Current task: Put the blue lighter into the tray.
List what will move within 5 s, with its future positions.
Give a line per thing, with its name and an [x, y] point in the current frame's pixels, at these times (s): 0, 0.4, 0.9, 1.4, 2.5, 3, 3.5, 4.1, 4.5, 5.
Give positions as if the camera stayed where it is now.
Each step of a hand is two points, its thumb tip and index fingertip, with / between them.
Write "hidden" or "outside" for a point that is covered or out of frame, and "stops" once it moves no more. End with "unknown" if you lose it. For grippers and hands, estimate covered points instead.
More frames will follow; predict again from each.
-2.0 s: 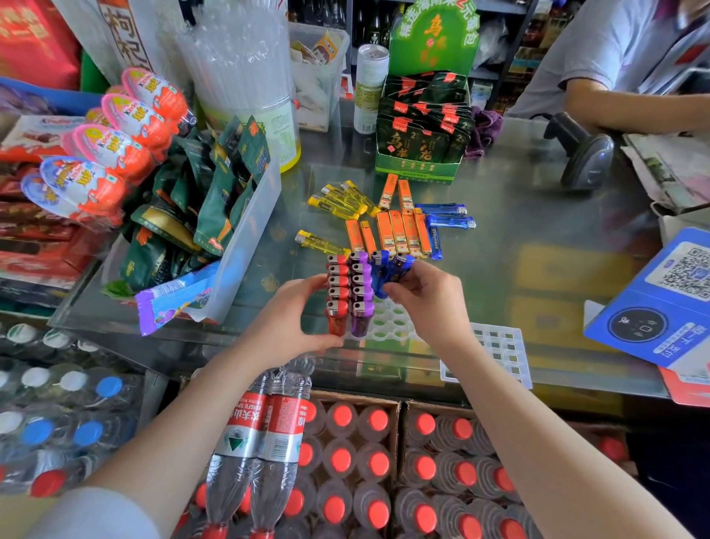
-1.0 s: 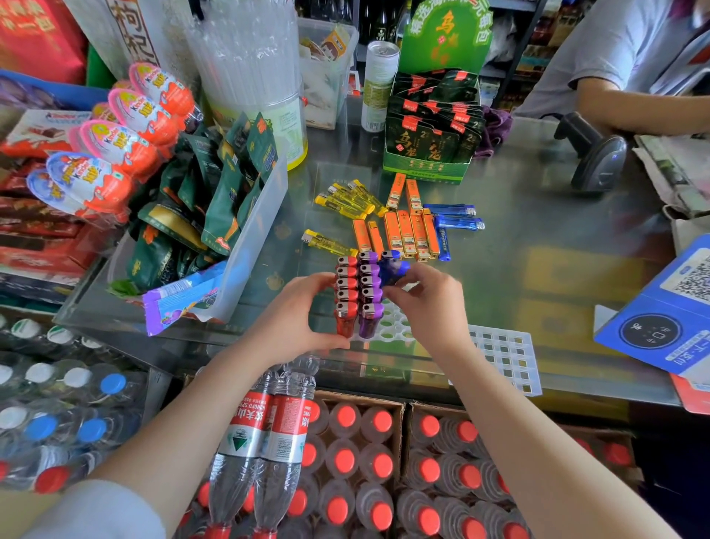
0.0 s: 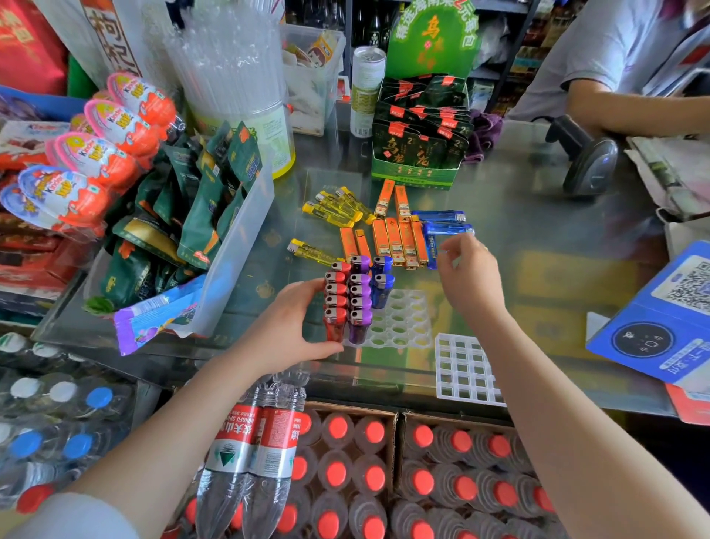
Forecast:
clear round-hole lighter tray: [383, 320] [387, 316] [390, 314] [390, 318] [373, 339] [373, 331] [388, 313] [386, 318] [375, 327] [377, 324]
blue lighter: [382, 288] [384, 285] [389, 283] [388, 283] [380, 288] [382, 280] [386, 268] [380, 272] stops
blue lighter: [448, 229] [451, 227] [455, 243] [424, 271] [388, 310] [381, 301] [386, 290] [383, 295] [381, 295] [382, 288]
blue lighter: [432, 250] [432, 250] [432, 250] [432, 250] [432, 250] [432, 250] [433, 261] [430, 267] [383, 322] [382, 315]
right hand: [446, 251]/[443, 247] [436, 253]/[444, 244] [452, 236]/[467, 236] [412, 281]/[409, 278] [384, 315]/[402, 314] [381, 316]/[397, 310] [438, 261]/[445, 254] [422, 276]/[423, 277] [381, 331]/[383, 321] [386, 320]/[389, 315]

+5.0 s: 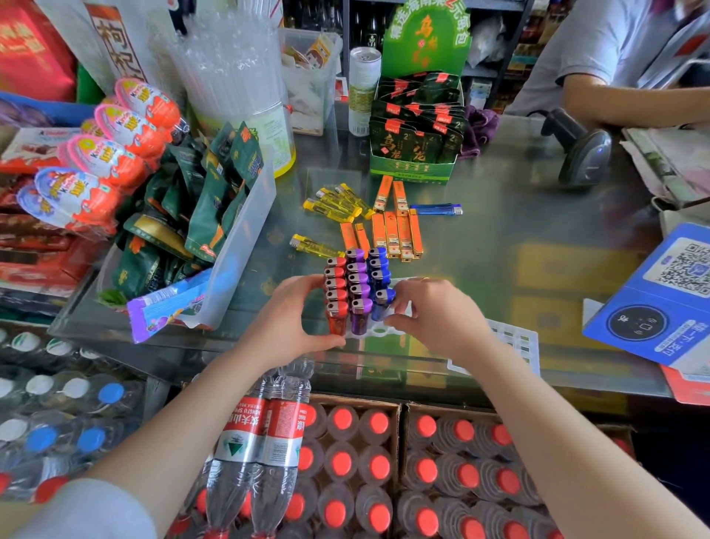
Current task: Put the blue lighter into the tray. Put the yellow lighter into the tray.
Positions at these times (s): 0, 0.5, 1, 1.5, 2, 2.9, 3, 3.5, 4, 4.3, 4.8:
clear round-hole lighter tray: [377, 313] [386, 300] [386, 298] [374, 304] [356, 316] [352, 317] [351, 315] [339, 313] [330, 314] [329, 313] [344, 318]
blue lighter: [379, 264] [383, 256] [383, 256] [366, 260] [351, 269] [351, 267] [351, 266] [330, 271] [325, 272] [326, 271] [341, 278]
blue lighter: [380, 277] [385, 269] [384, 268] [369, 271] [354, 280] [355, 280] [355, 278] [334, 283] [328, 284] [330, 283] [344, 290]
blue lighter: [382, 302] [386, 285] [388, 283] [372, 291] [354, 300] [350, 294] [351, 292] [333, 293] [325, 293] [325, 292] [341, 300]
blue lighter: [436, 209] [427, 208] [440, 226] [416, 297] [370, 316] [361, 309] [357, 315] [340, 316] [333, 316] [333, 316] [349, 320]
yellow lighter: [315, 248] [315, 248] [315, 248] [315, 248] [315, 248] [315, 248] [315, 248] [315, 248] [308, 244] [323, 235] [370, 262]
left hand: [349, 339]/[335, 277] [351, 324]/[341, 264] [354, 324]/[351, 263] [343, 339]/[326, 278] [329, 351]/[310, 293] [324, 344]/[305, 283] [323, 343]/[305, 283] [307, 346]/[285, 289] [297, 344]/[281, 288] [296, 345]/[281, 282] [310, 354]/[293, 288]
right hand: [386, 309]/[388, 304] [442, 215]/[430, 193] [451, 232]/[449, 228] [415, 302]/[434, 290] [374, 314]/[370, 296] [357, 316]/[366, 304] [352, 324]/[366, 308] [375, 273]/[365, 266] [345, 245]/[318, 236] [335, 246]/[332, 237] [358, 280]/[378, 276]

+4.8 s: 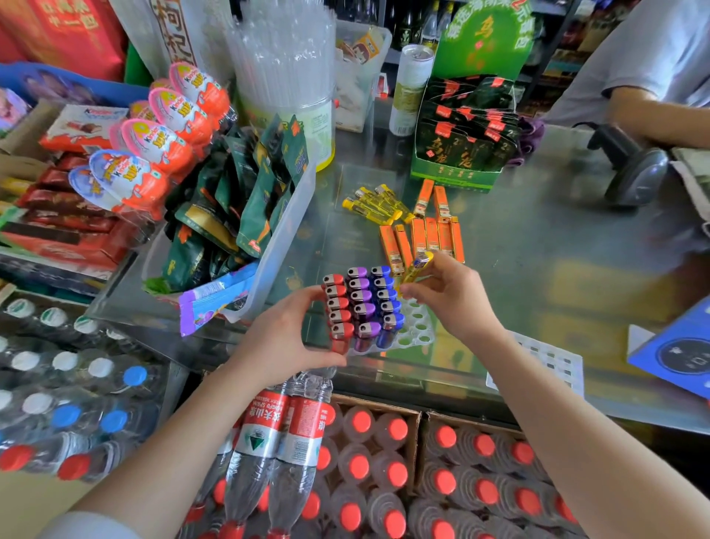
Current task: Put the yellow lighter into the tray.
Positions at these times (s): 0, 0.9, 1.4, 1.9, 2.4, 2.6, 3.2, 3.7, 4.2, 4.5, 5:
clear round-hole lighter tray: [384, 325] [386, 323] [383, 314] [383, 311] [383, 313] [382, 312] [386, 314] [386, 312] [384, 311] [386, 309] [381, 303]
blue lighter: [384, 283] [388, 279] [386, 270] [387, 272] [388, 273] [387, 270] [385, 267] [386, 268] [385, 266] stops
blue lighter: [386, 296] [390, 291] [387, 283] [387, 284] [388, 285] [387, 283] [387, 278] [386, 279] [385, 277] stops
blue lighter: [389, 308] [391, 303] [387, 296] [388, 298] [388, 299] [387, 296] [387, 290] [387, 291] [386, 290] stops
blue lighter: [390, 328] [391, 325] [385, 317] [386, 318] [386, 320] [385, 317] [385, 314] [385, 313] [384, 312] stops
yellow lighter: [415, 270] [407, 271] [410, 265] [408, 266] [408, 266] [407, 265] [408, 263] [408, 259] [407, 256] [407, 254] [403, 249]
yellow lighter: [366, 211] [366, 211] [366, 211] [366, 211] [363, 206] [389, 189] [434, 279] [413, 281] [407, 280] [404, 271] [403, 265]
left hand: [348, 359]/[333, 289] [349, 350]/[341, 284] [355, 339]/[350, 264] [353, 337]/[342, 270] [352, 342]/[342, 271] [354, 339]/[342, 268] [354, 337]/[339, 268] [353, 335]/[341, 270] [352, 334]/[341, 268] [355, 332]/[341, 271] [354, 328]/[336, 270]
right hand: [400, 287]/[422, 285] [398, 290]/[409, 275] [398, 270]/[403, 243] [382, 206]/[377, 208] [384, 207]/[378, 204] [396, 203]/[390, 191] [419, 293]/[421, 290] [408, 291]/[419, 293] [403, 295]/[413, 295] [403, 297]/[414, 300] [410, 203]/[402, 200]

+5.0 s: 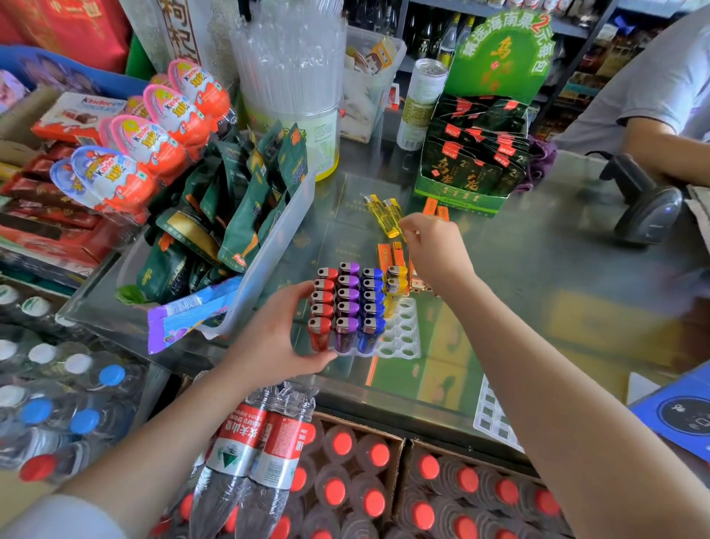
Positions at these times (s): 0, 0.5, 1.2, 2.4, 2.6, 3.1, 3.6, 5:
yellow lighter: [398, 214] [386, 213] [423, 296] [395, 306] [396, 306] [395, 305] [396, 302] [395, 296]
yellow lighter: [383, 216] [383, 216] [383, 216] [368, 219] [367, 215] [440, 251] [403, 324] [394, 317]
right hand: [410, 224]/[402, 219] [400, 225]/[397, 218] [412, 311]/[419, 310] [388, 226]/[381, 223] [379, 219]/[380, 221] [418, 266]/[423, 264] [385, 335]/[393, 333] [416, 310]/[397, 285]

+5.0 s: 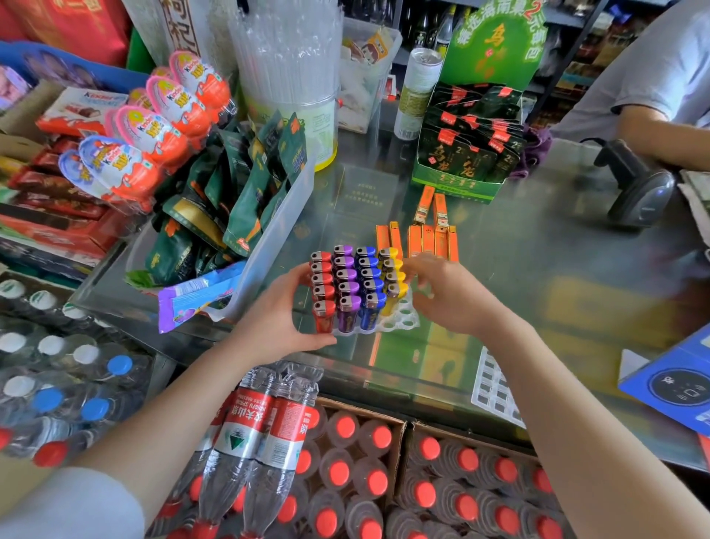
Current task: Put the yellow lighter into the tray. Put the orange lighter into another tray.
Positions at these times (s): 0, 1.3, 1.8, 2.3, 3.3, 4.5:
clear round-hole lighter tray: [368, 308] [359, 242] [365, 181] stops
white square-grid lighter tray: [501, 389] [501, 389] [501, 389] [501, 389] [365, 333] [369, 320]
blue lighter: [367, 262] [370, 202] [374, 140] [375, 134] stops
blue lighter: [371, 273] [367, 210] [371, 146] stops
blue lighter: [373, 286] [364, 219] [367, 153] [370, 147] stops
blue lighter: [373, 308] [359, 242] [361, 176] [364, 170] stops
yellow lighter: [389, 253] [395, 202] [393, 141] [395, 133] stops
yellow lighter: [392, 264] [392, 210] [390, 149] [392, 141] stops
yellow lighter: [394, 277] [389, 219] [387, 156] [388, 148] stops
yellow lighter: [394, 297] [382, 240] [381, 178] stops
orange lighter: [383, 238] [383, 238] [383, 238] [383, 238] [383, 238] [402, 276]
left hand: [338, 339]/[326, 269] [323, 276]/[312, 229] [342, 204]/[342, 185] [382, 305]/[389, 283] [356, 367]/[340, 293] [352, 351]/[348, 278]
right hand: [415, 293]/[397, 269] [364, 269]/[394, 226] [366, 199]/[395, 177] [448, 309]/[454, 282] [424, 304]/[429, 285] [394, 286]/[398, 269]

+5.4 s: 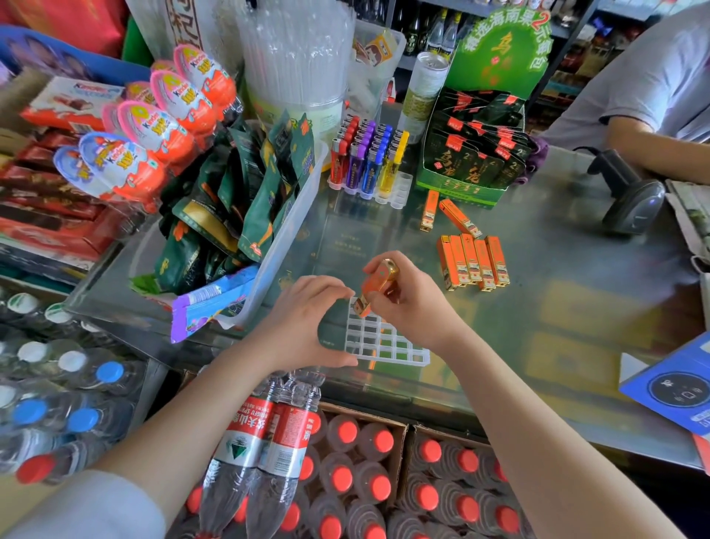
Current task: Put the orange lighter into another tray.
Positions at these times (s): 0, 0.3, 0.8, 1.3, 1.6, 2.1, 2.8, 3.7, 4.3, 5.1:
white square-grid lighter tray: [386, 332] [388, 331] [381, 328] [380, 288] [380, 287] [382, 299] [384, 324] [397, 314] [399, 305] [382, 321]
orange lighter: [376, 286] [365, 281] [364, 287] [351, 252] [351, 251] [355, 260] [365, 286] [370, 274] [373, 266] [359, 280]
orange lighter: [429, 210] [429, 210] [429, 210] [420, 204] [415, 201] [411, 273] [389, 288] [387, 273] [388, 268] [375, 278]
orange lighter: [459, 218] [459, 218] [459, 218] [459, 218] [459, 218] [459, 218] [459, 218] [459, 218] [437, 212] [382, 294]
left hand: [358, 357]/[353, 295] [358, 357]/[353, 295] [368, 355]/[358, 291] [360, 314]/[341, 264] [359, 311]/[341, 260] [361, 326]/[346, 265] [377, 355]/[360, 289] [378, 343]/[359, 287] [378, 330]/[371, 270] [366, 352]/[351, 284]
right hand: [369, 293]/[365, 274] [362, 287]/[359, 272] [363, 293]/[367, 289] [417, 210]/[427, 200] [432, 215]/[432, 200] [405, 285]/[408, 267] [375, 290]/[389, 287] [425, 260]/[408, 247] [450, 214]/[442, 205] [379, 299]/[378, 286]

